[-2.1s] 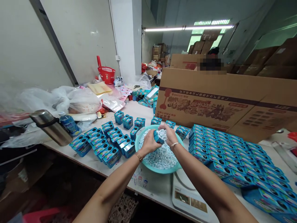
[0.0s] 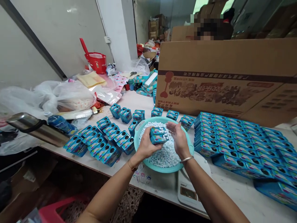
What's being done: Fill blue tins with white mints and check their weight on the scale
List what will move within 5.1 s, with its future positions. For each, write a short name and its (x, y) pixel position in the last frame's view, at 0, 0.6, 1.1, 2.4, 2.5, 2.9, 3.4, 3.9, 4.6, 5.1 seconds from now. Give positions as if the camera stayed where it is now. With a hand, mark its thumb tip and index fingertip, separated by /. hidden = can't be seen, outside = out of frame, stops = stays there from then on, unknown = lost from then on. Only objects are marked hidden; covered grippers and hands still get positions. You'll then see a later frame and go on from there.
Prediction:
pair of blue tins: (158, 135) (159, 143) (156, 151) hidden hidden hidden hidden hidden hidden hidden
left hand: (163, 144)/(157, 127) (167, 152)/(157, 133) (162, 162)/(152, 139) unknown
right hand: (177, 122)/(164, 123) (184, 128)/(167, 122) (188, 139)/(170, 128) outside outside outside outside outside unknown

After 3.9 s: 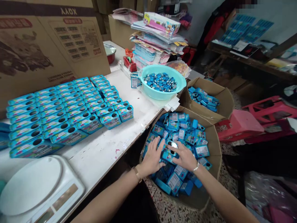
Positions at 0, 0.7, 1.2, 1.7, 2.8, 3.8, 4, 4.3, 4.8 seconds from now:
pair of blue tins: (169, 153) (166, 163) (177, 161) outside outside outside outside outside outside
left hand: (164, 167)/(164, 141) (169, 185)/(161, 152) (182, 189)/(180, 168) unknown
right hand: (174, 156)/(167, 146) (177, 184)/(170, 155) (180, 168)/(178, 147) outside unknown

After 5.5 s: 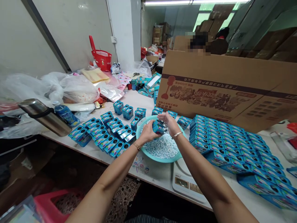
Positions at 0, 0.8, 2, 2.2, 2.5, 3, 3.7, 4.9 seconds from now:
pair of blue tins: (159, 127) (155, 134) (163, 130) (163, 131) (163, 131) (163, 131) (161, 131) (163, 141)
left hand: (162, 135)/(157, 122) (151, 141)/(155, 131) (164, 136)/(160, 124) (164, 138)/(161, 126) (165, 138)/(161, 127) (166, 138)/(161, 128) (165, 140)/(159, 125) (166, 152)/(162, 134)
right hand: (164, 111)/(158, 118) (168, 132)/(168, 134) (169, 115)/(165, 119) (170, 117)/(166, 120) (167, 116)/(164, 119) (164, 116)/(162, 121) (173, 117)/(167, 118) (168, 145)/(171, 131)

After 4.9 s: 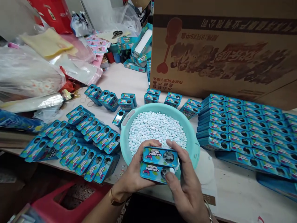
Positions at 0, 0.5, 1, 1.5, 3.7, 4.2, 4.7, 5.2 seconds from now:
pair of blue tins: (159, 165) (148, 170) (149, 138) hidden hidden hidden hidden hidden
left hand: (165, 183)/(158, 147) (150, 203)/(145, 154) (155, 163)/(141, 135) unknown
right hand: (169, 175)/(173, 146) (162, 150)/(158, 142) (172, 126)/(174, 128) (180, 118)/(177, 117) outside outside outside outside

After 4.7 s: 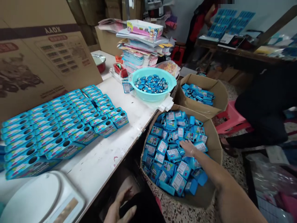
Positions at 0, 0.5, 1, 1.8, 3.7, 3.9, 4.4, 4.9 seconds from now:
pair of blue tins: hidden (142, 191) outside hidden outside outside outside outside
left hand: (133, 206)/(132, 188) (122, 203)/(118, 165) unknown
right hand: (187, 154)/(179, 144) (144, 212)/(143, 165) outside unknown

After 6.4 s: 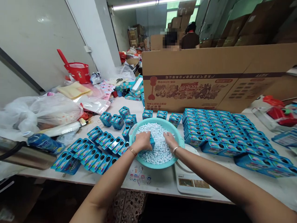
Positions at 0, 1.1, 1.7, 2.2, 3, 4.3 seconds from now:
pair of blue tins: (151, 142) (154, 129) (157, 134) (156, 132) (156, 137) (145, 143)
left hand: (149, 149)/(150, 137) (157, 138)/(150, 126) (158, 138)/(153, 127) (159, 139)/(154, 127) (161, 144)/(153, 130) (150, 154)/(141, 134)
right hand: (162, 132)/(161, 133) (158, 117)/(154, 122) (157, 114)/(151, 123) (160, 114)/(153, 120) (164, 120)/(156, 123) (158, 155)/(156, 145)

